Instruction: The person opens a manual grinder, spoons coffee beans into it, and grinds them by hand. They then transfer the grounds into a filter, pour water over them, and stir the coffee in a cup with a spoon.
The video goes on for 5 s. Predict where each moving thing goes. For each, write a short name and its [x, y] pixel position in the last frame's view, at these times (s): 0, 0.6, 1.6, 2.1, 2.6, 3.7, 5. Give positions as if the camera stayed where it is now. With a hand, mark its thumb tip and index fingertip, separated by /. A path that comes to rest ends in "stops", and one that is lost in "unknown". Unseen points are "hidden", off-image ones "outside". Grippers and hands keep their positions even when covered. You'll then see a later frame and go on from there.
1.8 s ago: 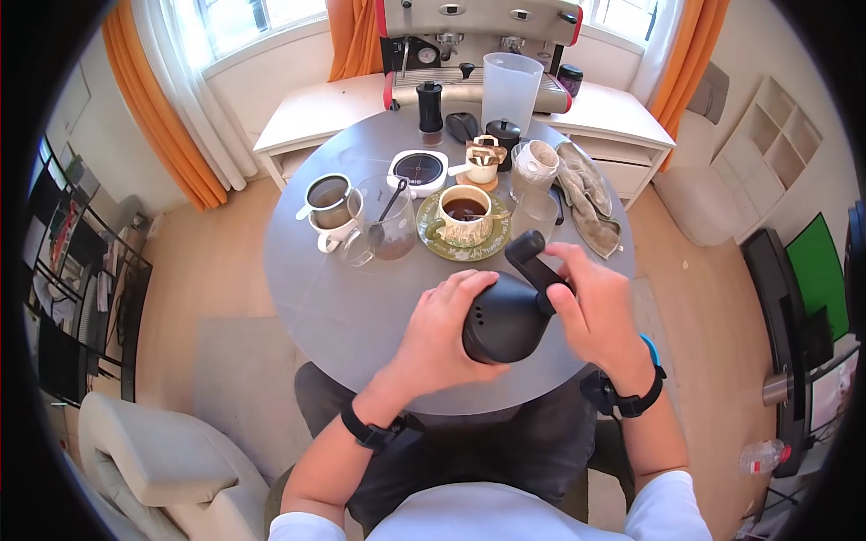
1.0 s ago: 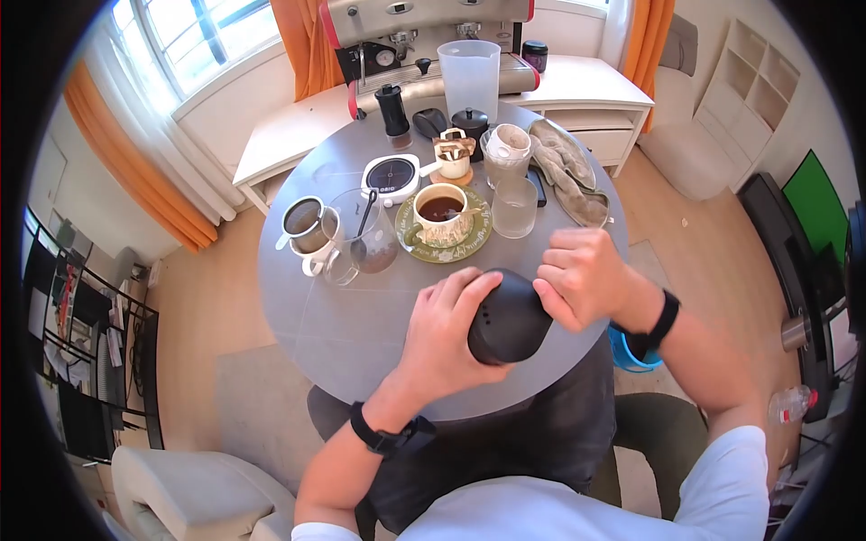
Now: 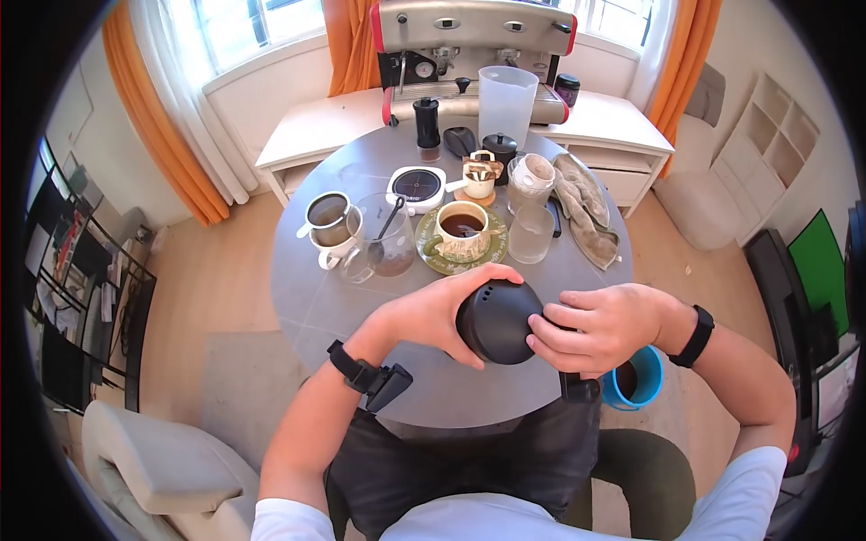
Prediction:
black chopper lid with crank: [506, 321] [509, 332] [505, 320] [526, 334] [538, 314] [556, 279] [537, 267]
translucent chopper bowl with blades: [476, 329] [484, 349] [489, 348] [508, 349] [478, 330] [463, 325] [417, 324]
left hand: [479, 370]/[522, 281] [500, 371]/[493, 296] [515, 371]/[464, 284] [522, 370]/[509, 289] [485, 375]/[464, 284] [465, 370]/[440, 284] [431, 372]/[392, 289]
right hand: [576, 357]/[542, 337] [514, 339]/[550, 316] [523, 298]/[518, 288] [539, 286]/[523, 287] [568, 271]/[548, 267] [570, 268]/[580, 291] [484, 311]/[481, 292]

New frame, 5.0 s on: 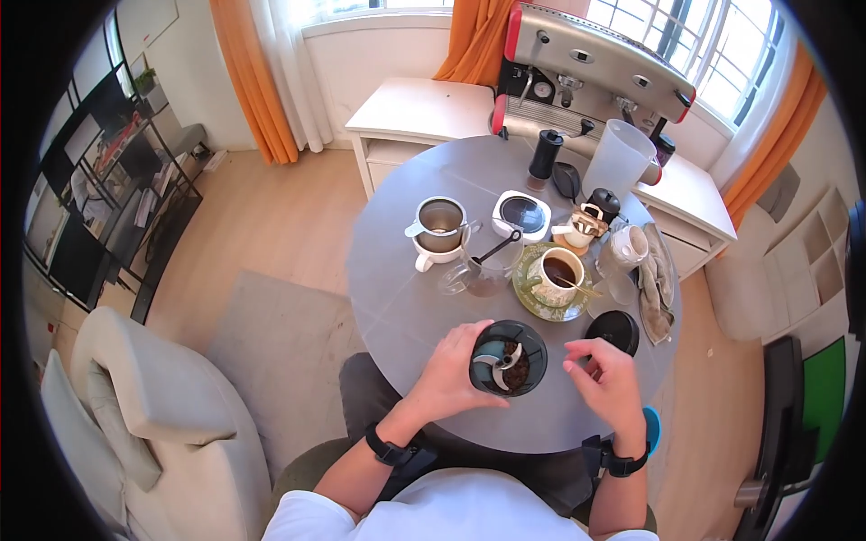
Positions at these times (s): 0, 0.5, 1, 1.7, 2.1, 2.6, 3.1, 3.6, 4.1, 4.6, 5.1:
translucent chopper bowl with blades: [507, 358] [510, 360] [510, 360] [576, 385] [606, 378] [498, 369] [486, 377] [424, 299] [467, 291] [481, 303] [502, 295]
white mug with metal filter: [440, 230] [440, 230] [407, 243] [488, 323] [511, 325] [539, 332] stops
long metal spoon: hidden [448, 238] [448, 238] [448, 238] [448, 238] [483, 278] [508, 307] [526, 327] [573, 302] [523, 338] [560, 328]
left hand: [503, 402]/[494, 321] [422, 256]/[423, 261] [388, 267]/[389, 284] [451, 337]/[450, 354] [479, 343]/[475, 356] [499, 455]/[483, 308] [489, 441]/[475, 319] [450, 350]/[398, 250] [478, 334]/[449, 242] [493, 346]/[467, 249] [490, 332]/[511, 243]
right hand: [569, 366]/[571, 348] [500, 439]/[495, 406] [529, 410]/[568, 362] [552, 424]/[627, 346] [583, 421]/[665, 337] [486, 436]/[570, 308] [493, 446]/[554, 311] [540, 336]/[545, 326] [612, 319]/[609, 311] [573, 383]/[579, 372] [611, 350]/[606, 342]

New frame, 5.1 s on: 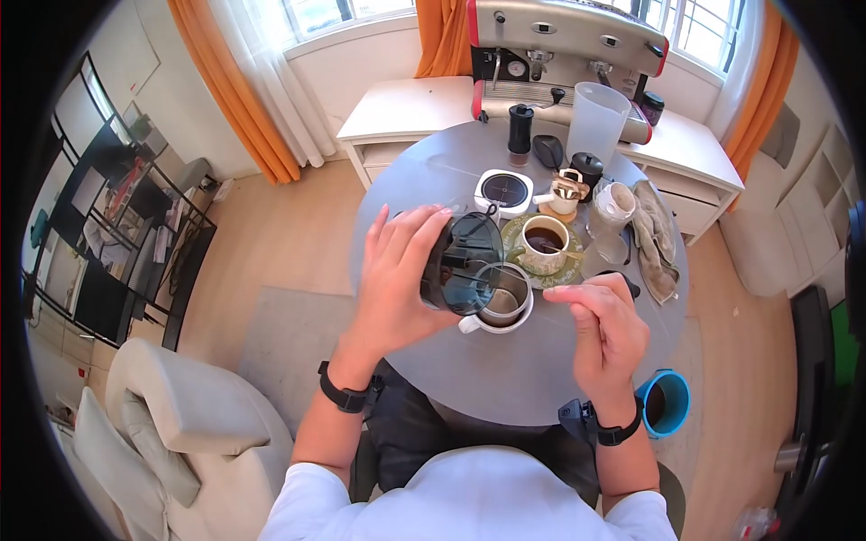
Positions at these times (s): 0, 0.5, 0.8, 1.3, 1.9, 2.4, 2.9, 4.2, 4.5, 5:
translucent chopper bowl with blades: [461, 262] [490, 254] [478, 256] [460, 257] [448, 337] [555, 362] [564, 334] [536, 312] stops
white mug with metal filter: [502, 299] [502, 299] [502, 299] [502, 299] [502, 299] [502, 299] [502, 299] [436, 260] stops
long metal spoon: [514, 285] [536, 280] [519, 285] [505, 280] [592, 289] [587, 344] [593, 330] [572, 343] [545, 324] [545, 324]
left hand: [458, 300]/[450, 211] [477, 296]/[488, 204] [471, 299]/[465, 206] [471, 304]/[434, 208] [459, 408]/[427, 285] [548, 416]/[549, 322] [556, 380]/[532, 299] [434, 294]/[406, 266] [395, 287]/[381, 254] [528, 132]/[517, 109]
right hand: [569, 301]/[561, 293] [584, 302]/[577, 291] [569, 306]/[563, 296] [556, 316]/[550, 302] [680, 322]/[654, 301] [627, 349]/[621, 342] [627, 339]/[623, 330] [561, 378]/[578, 370] [552, 381]/[560, 365] [569, 359]/[565, 354]

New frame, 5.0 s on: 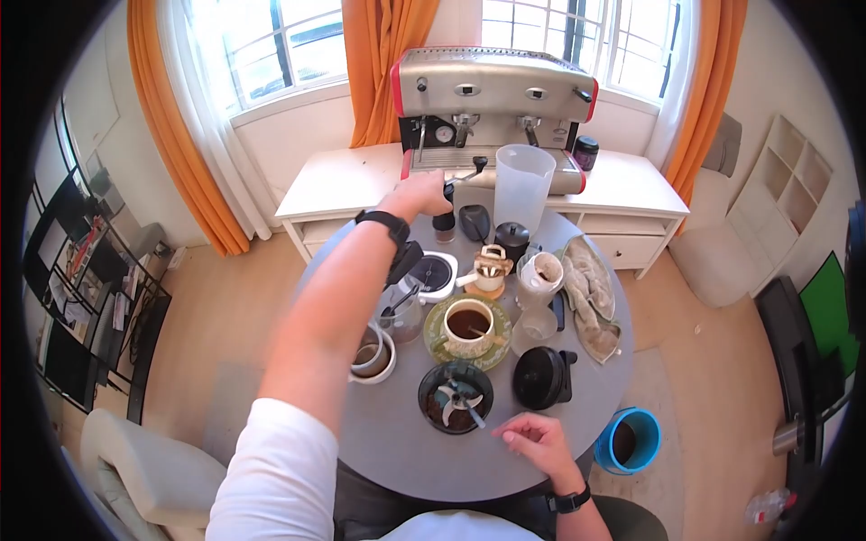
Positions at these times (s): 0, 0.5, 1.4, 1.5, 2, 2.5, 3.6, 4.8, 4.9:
slim black coffee grinder body: [442, 211] [411, 174] [373, 471] [387, 472] [399, 439] [400, 446] [394, 420] [421, 407] [420, 408]
metal grinder crank with black cap and knob: [464, 177] [441, 139] [426, 469] [438, 486] [437, 458] [435, 464] [449, 459] [460, 416] [459, 415]
left hand: [447, 210]/[437, 186] [422, 173]/[411, 140] [402, 483]/[358, 415] [411, 486]/[381, 425] [422, 452]/[395, 396] [421, 437]/[404, 424] [413, 428]/[395, 413] [436, 421]/[425, 395] [440, 425]/[430, 398]
right hand: [503, 437]/[499, 433] [499, 440]/[499, 438] [468, 495]/[485, 469] [470, 482]/[486, 457] [461, 483]/[475, 477] [451, 487]/[467, 481] [475, 478]/[489, 470] [485, 442]/[489, 439] [482, 443]/[486, 440]

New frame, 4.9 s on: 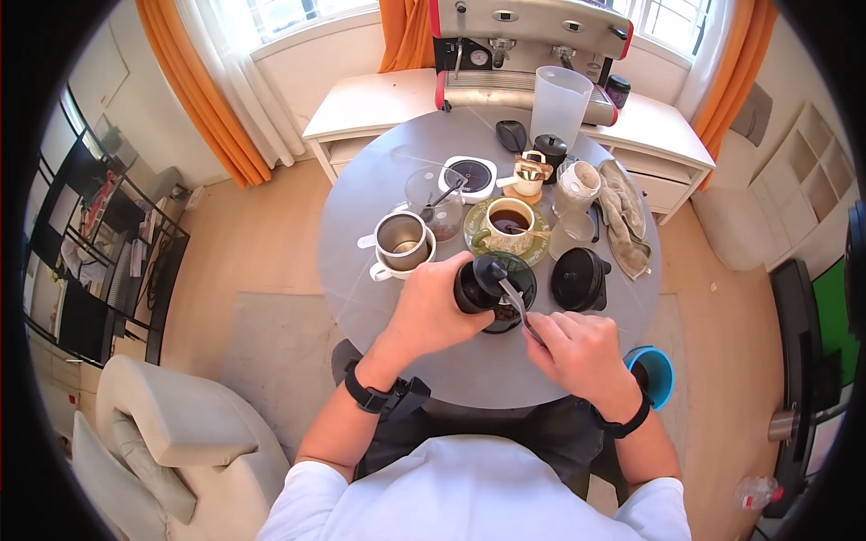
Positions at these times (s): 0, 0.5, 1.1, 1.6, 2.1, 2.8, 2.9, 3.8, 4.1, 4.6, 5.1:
slim black coffee grinder body: [468, 289] [470, 291] [452, 278] [449, 303] [408, 278] [481, 347] [479, 355] [487, 363] [462, 332] [422, 284] [396, 278]
metal grinder crank with black cap and knob: [511, 293] [502, 307] [490, 317] [500, 304] [458, 298] [501, 321] [521, 304] [523, 314] [454, 404] [436, 335] [417, 337]
left hand: [489, 308]/[480, 278] [483, 308]/[474, 286] [476, 292]/[458, 271] [466, 307]/[456, 282] [448, 299]/[434, 268] [509, 368]/[507, 338] [490, 364]/[490, 331] [501, 378]/[495, 349] [513, 344]/[504, 322] [440, 292]/[428, 275] [408, 289]/[393, 270]
right hand: [531, 330]/[536, 325] [530, 349]/[529, 343] [527, 381]/[535, 365] [539, 321]/[556, 304] [518, 351]/[532, 329] [483, 321]/[497, 298] [536, 257]/[556, 234] [528, 255]/[557, 249] [432, 396]/[481, 382] [429, 398]/[462, 386] [437, 422]/[451, 397]

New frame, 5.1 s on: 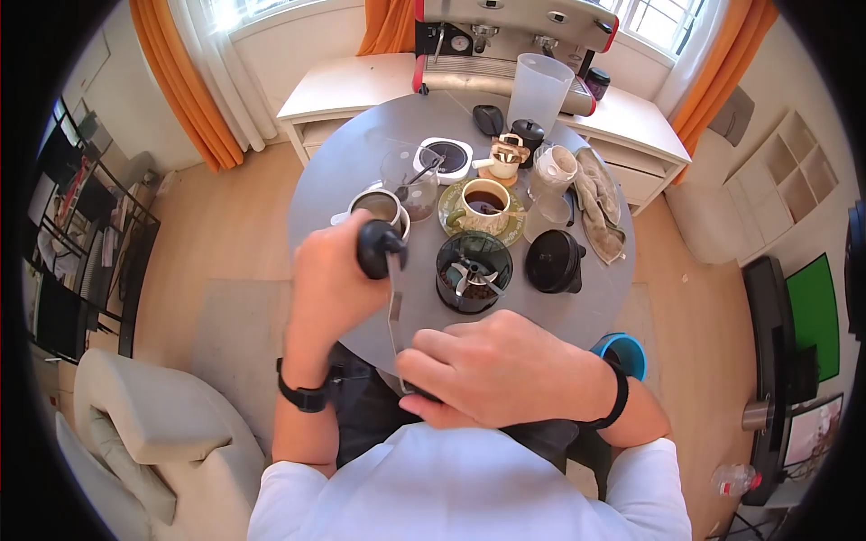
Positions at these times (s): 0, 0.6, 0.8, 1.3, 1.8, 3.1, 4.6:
slim black coffee grinder body: [372, 253] [379, 250] [469, 346] [459, 335] [446, 318] [378, 248] [348, 298]
metal grinder crank with black cap and knob: [395, 311] [417, 304] [479, 289] [473, 282] [433, 261] [420, 301] [545, 242]
left hand: [384, 264]/[369, 244] [405, 267]/[393, 244] [477, 355]/[478, 329] [465, 331]/[461, 309] [454, 302]/[436, 277] [406, 258]/[393, 237] [382, 329]/[369, 299]
right hand: [417, 401]/[432, 374] [467, 404]/[461, 373] [472, 239]/[482, 210] [448, 216]/[462, 192] [430, 285]/[435, 233] [466, 378]/[479, 346] [516, 268]/[534, 286]

